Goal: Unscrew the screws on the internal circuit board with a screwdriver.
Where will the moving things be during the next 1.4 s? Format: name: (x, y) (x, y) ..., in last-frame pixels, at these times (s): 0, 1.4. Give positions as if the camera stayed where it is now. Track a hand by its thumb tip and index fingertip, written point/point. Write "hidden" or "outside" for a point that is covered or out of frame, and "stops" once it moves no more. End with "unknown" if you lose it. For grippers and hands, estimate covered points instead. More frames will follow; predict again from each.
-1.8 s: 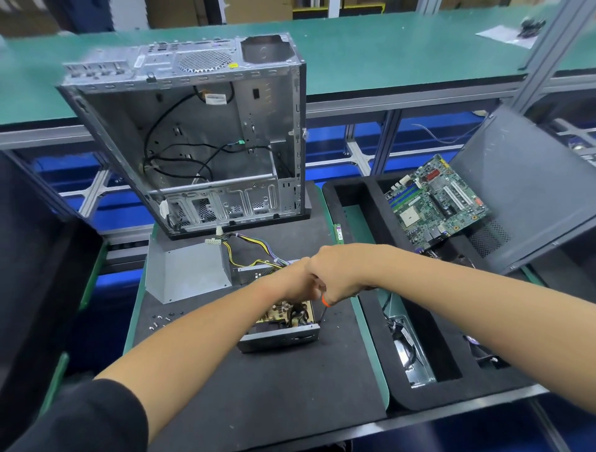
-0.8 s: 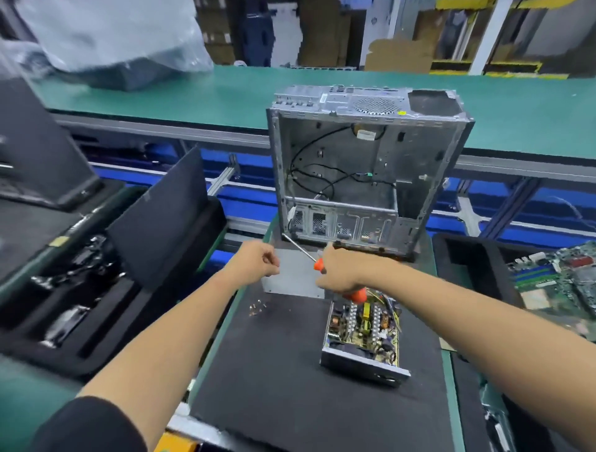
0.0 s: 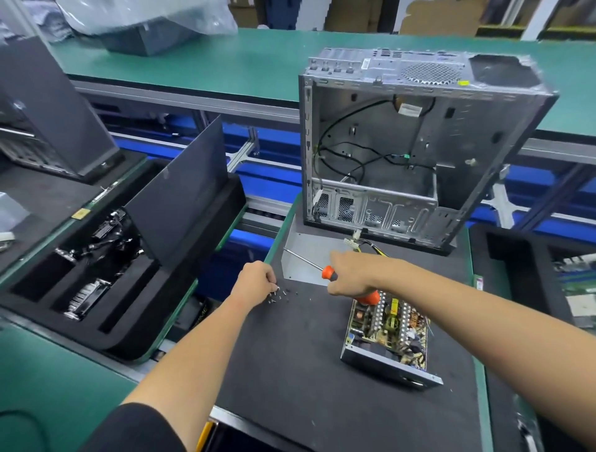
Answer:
orange and black screwdriver: (330, 273) (370, 292)
left hand: (273, 289)/(273, 287) (351, 314)/(352, 308)
right hand: (332, 283)/(341, 275) (374, 286)/(384, 282)

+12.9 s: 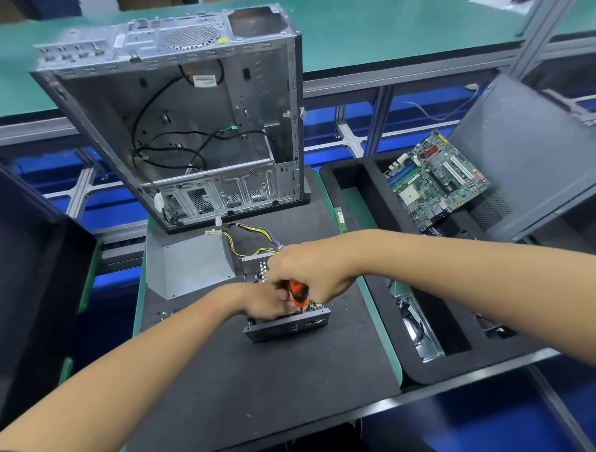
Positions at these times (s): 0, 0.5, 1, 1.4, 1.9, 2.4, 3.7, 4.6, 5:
orange and black screwdriver: hidden hidden (303, 302) (305, 300) (308, 297) (295, 294) (304, 282) (315, 251) (308, 237)
small silver screw: hidden hidden hidden hidden hidden hidden hidden (290, 297) (261, 259)
left hand: (295, 304)/(284, 314) (295, 303)/(286, 312) (294, 303)/(287, 316) (297, 304)/(291, 316) (295, 304)/(297, 318) (299, 305)/(303, 307) (295, 298)/(278, 309) (296, 305)/(279, 310) (259, 265)/(261, 268)

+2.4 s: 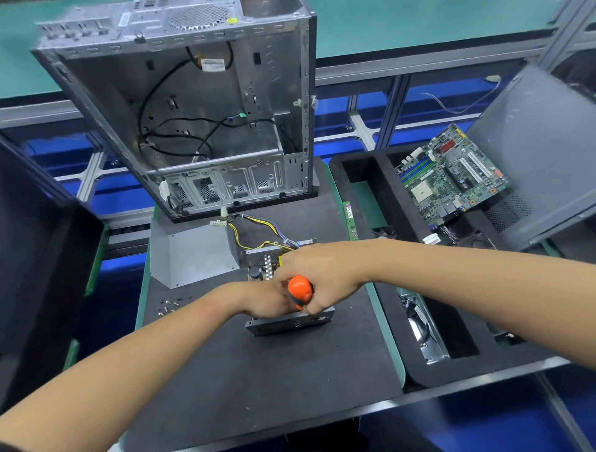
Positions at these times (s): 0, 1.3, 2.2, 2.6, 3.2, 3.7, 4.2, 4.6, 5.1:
orange and black screwdriver: (299, 291) (305, 274) (320, 247) (314, 233) (223, 239) (207, 254) (217, 254) (220, 253) (223, 248)
small silver screw: hidden hidden (294, 293) (265, 253) (163, 270) (175, 317) hidden hidden hidden
left hand: (303, 301)/(307, 303) (299, 294)/(281, 304) (299, 302)/(283, 305) (263, 259)/(265, 261) (151, 274)/(165, 268) (170, 323)/(173, 322) (171, 318)/(180, 316) (172, 310)/(182, 308) (213, 276)/(213, 280)
right hand: (305, 306)/(291, 289) (306, 274)/(312, 267) (328, 231)/(323, 234) (318, 231)/(330, 230) (232, 244)/(246, 236) (218, 258)/(229, 247) (227, 258)/(239, 250) (230, 258)/(242, 250) (233, 255)/(245, 247)

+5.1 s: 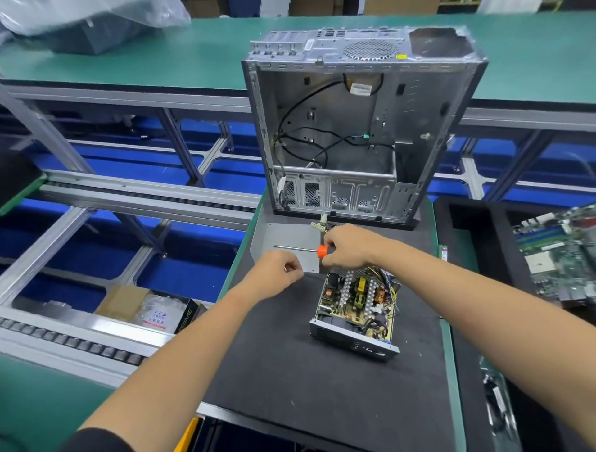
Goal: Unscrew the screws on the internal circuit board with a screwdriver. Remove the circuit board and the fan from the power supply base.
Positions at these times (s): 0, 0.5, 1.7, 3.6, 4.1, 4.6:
orange and black screwdriver: (322, 251) (398, 237) (410, 306) (404, 298) stops
black power supply fan with round white label: (340, 324) (340, 324) (338, 322) (348, 296) (343, 300) (342, 302)
left hand: (299, 272)/(297, 276) (373, 265)/(365, 271) (359, 321)/(354, 319) (376, 281)/(362, 283) (368, 283)/(357, 288) (369, 275)/(377, 286)
right hand: (324, 259)/(338, 256) (391, 243)/(395, 237) (402, 307)/(412, 311) unknown

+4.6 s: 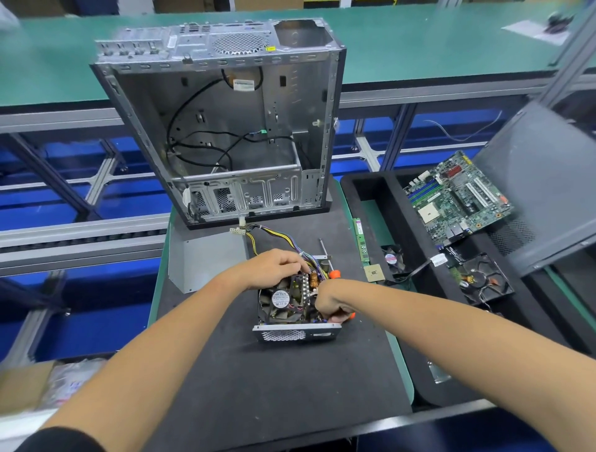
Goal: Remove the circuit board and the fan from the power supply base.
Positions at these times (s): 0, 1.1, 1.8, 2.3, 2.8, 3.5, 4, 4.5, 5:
black power supply fan with round white label: (280, 298) (280, 302) (276, 300) (276, 301) (276, 300) (276, 299) (272, 297) (232, 267) (191, 257)
left hand: (299, 265)/(309, 273) (312, 287)/(320, 283) (311, 292)/(314, 290) (311, 290)/(314, 288) (311, 291)/(313, 288) (310, 291)/(312, 287) (308, 272)/(312, 275) (253, 208)/(255, 224) (197, 186)/(202, 213)
right hand: (330, 309)/(327, 313) (318, 311)/(324, 313) (332, 305)/(334, 311) (332, 306)/(332, 311) (322, 314)/(328, 314) (329, 303)/(332, 310) (324, 281)/(329, 291) (260, 239)/(256, 244) (204, 246)/(218, 240)

